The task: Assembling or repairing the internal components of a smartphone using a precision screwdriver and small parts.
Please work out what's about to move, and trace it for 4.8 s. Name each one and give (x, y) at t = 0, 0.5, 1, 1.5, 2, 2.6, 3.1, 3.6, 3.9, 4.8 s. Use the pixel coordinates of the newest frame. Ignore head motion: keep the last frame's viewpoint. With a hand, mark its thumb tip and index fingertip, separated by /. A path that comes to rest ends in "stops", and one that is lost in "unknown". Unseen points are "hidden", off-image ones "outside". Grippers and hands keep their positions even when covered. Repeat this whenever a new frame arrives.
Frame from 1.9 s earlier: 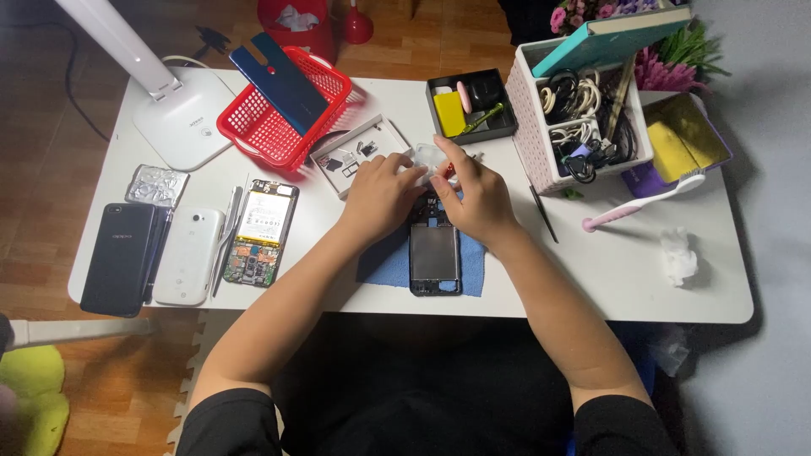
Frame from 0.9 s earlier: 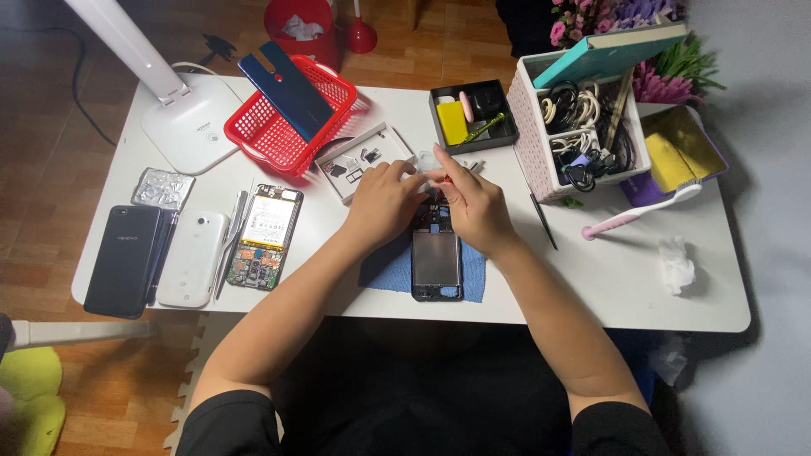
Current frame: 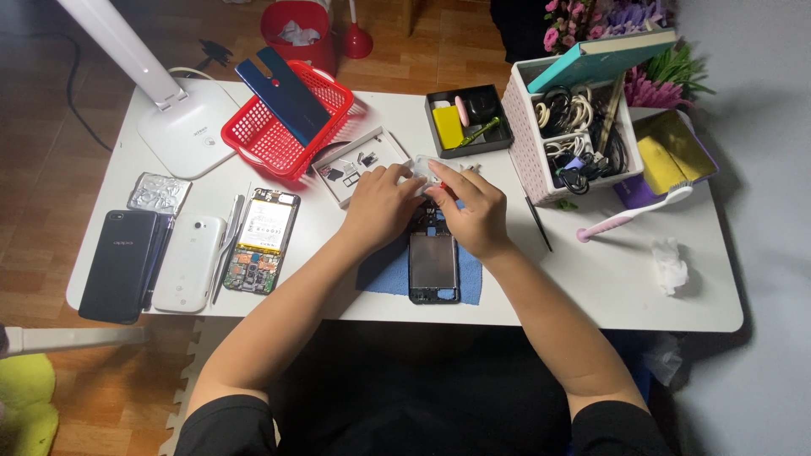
red precision screwdriver: (447, 190) (444, 188) (450, 189) (463, 185) (461, 184) (457, 185) (457, 188) (454, 191) (471, 181) (474, 172)
left hand: (415, 199)/(419, 182) (416, 198)/(419, 182) (350, 156)/(362, 145) (333, 163)/(335, 157) (312, 154)/(310, 144) (345, 176)/(343, 169) (353, 170)/(351, 159) (353, 161)/(349, 158) (394, 174)/(394, 171) (423, 202)/(416, 206)
right hand: (429, 187)/(431, 160) (426, 190)/(433, 159) (451, 178)/(453, 160) (469, 168)/(471, 151) (464, 169)/(467, 152) (464, 169)/(464, 154) (463, 169)/(463, 154) (458, 173)/(458, 157) (481, 164)/(483, 145) (499, 156)/(502, 134)

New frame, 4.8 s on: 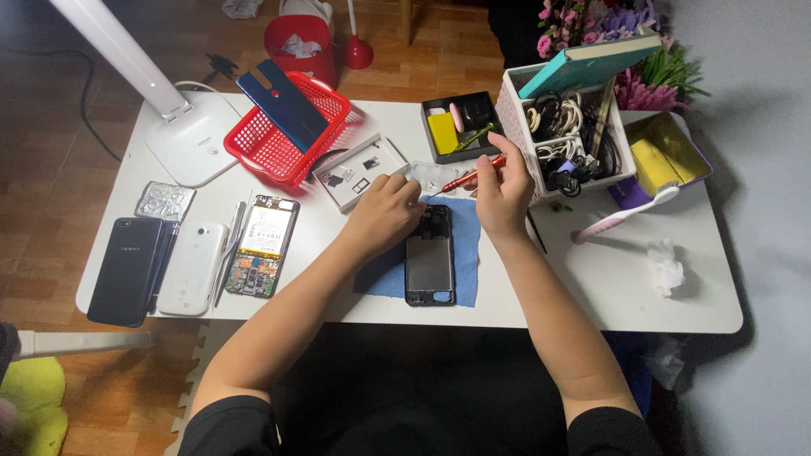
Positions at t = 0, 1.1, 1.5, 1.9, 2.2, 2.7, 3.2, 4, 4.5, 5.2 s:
red precision screwdriver: (466, 176) (454, 178) (453, 179) (449, 179) (449, 180) (450, 176) (463, 182) (465, 185) (467, 180) (459, 181)
left hand: (418, 206)/(412, 210) (408, 203)/(405, 200) (411, 202)/(412, 184) (411, 201)/(419, 184) (414, 201)/(423, 177) (413, 200)/(420, 177) (413, 201)/(418, 184) (412, 200)/(418, 182) (423, 210)/(418, 198) (427, 206)/(422, 202)
right hand: (491, 160)/(493, 138) (455, 170)/(456, 164) (446, 175)/(448, 170) (443, 176)/(447, 172) (441, 177)/(447, 174) (456, 169)/(456, 167) (489, 162)/(483, 156) (489, 163)/(483, 157) (491, 161)/(485, 153) (483, 160)/(478, 153)

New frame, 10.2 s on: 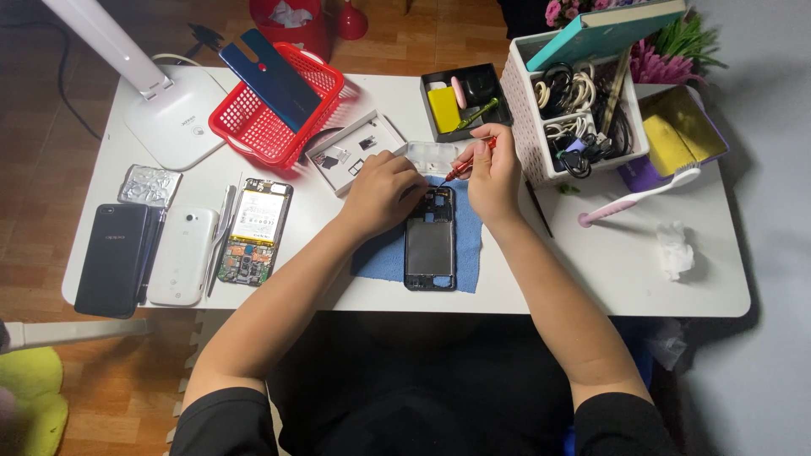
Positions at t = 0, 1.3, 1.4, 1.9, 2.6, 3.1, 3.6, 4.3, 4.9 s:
right hand: (487, 140)/(478, 135) (484, 140)/(480, 134) (484, 140)/(479, 134) (485, 140)/(480, 134) (478, 145)/(473, 139) (483, 143)/(478, 138) (496, 139)/(486, 133) (468, 147)/(459, 147) (471, 145)/(462, 145)

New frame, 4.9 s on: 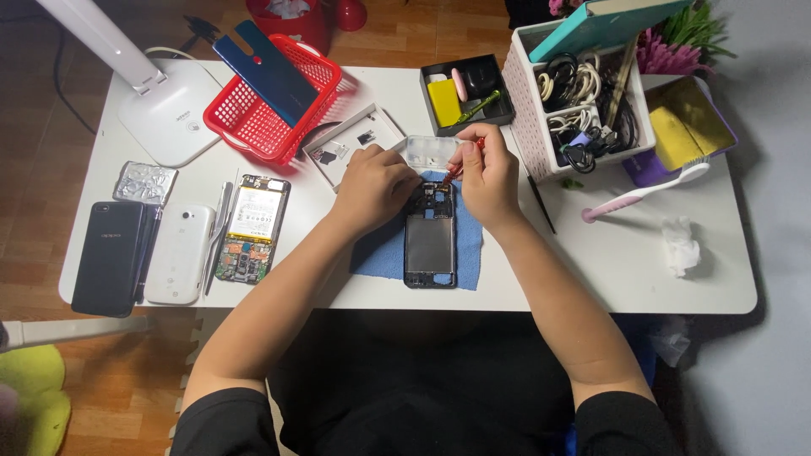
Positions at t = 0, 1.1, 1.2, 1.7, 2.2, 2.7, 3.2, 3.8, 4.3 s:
red precision screwdriver: (459, 167) (468, 158) (468, 158) (471, 156) (468, 159) (467, 159) (454, 167) stops
left hand: (412, 181)/(413, 178) (435, 191)/(428, 184) (435, 191)/(429, 185) (434, 188)/(429, 184) (435, 191)/(429, 186) (433, 189)/(427, 173) (417, 189)/(417, 180) (416, 189)/(417, 179) (416, 189)/(421, 185)
right hand: (472, 139)/(463, 139) (492, 131)/(487, 126) (492, 132)/(486, 127) (498, 129)/(492, 124) (492, 133)/(486, 128) (489, 135)/(481, 131) (463, 150)/(453, 145) (459, 150)/(449, 145) (456, 152)/(446, 146)

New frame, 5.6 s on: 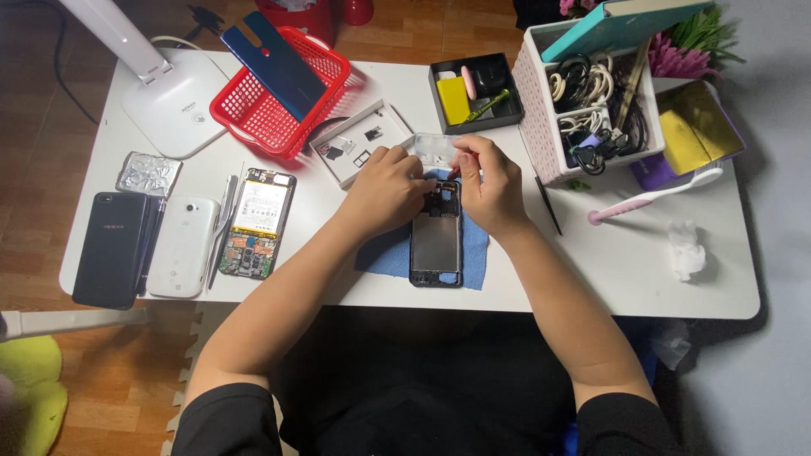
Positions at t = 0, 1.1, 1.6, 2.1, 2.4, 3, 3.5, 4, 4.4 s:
red precision screwdriver: (457, 168) (454, 169) (460, 151) (453, 159) (452, 158) (450, 161) (456, 160) (456, 159) (463, 157)
right hand: (464, 152)/(456, 146) (449, 156)/(455, 123) (452, 148)/(455, 107) (448, 153)/(448, 122) (444, 151)/(445, 121) (457, 149)/(444, 116) (446, 154)/(453, 125) (450, 153)/(452, 121) (463, 145)/(472, 122)

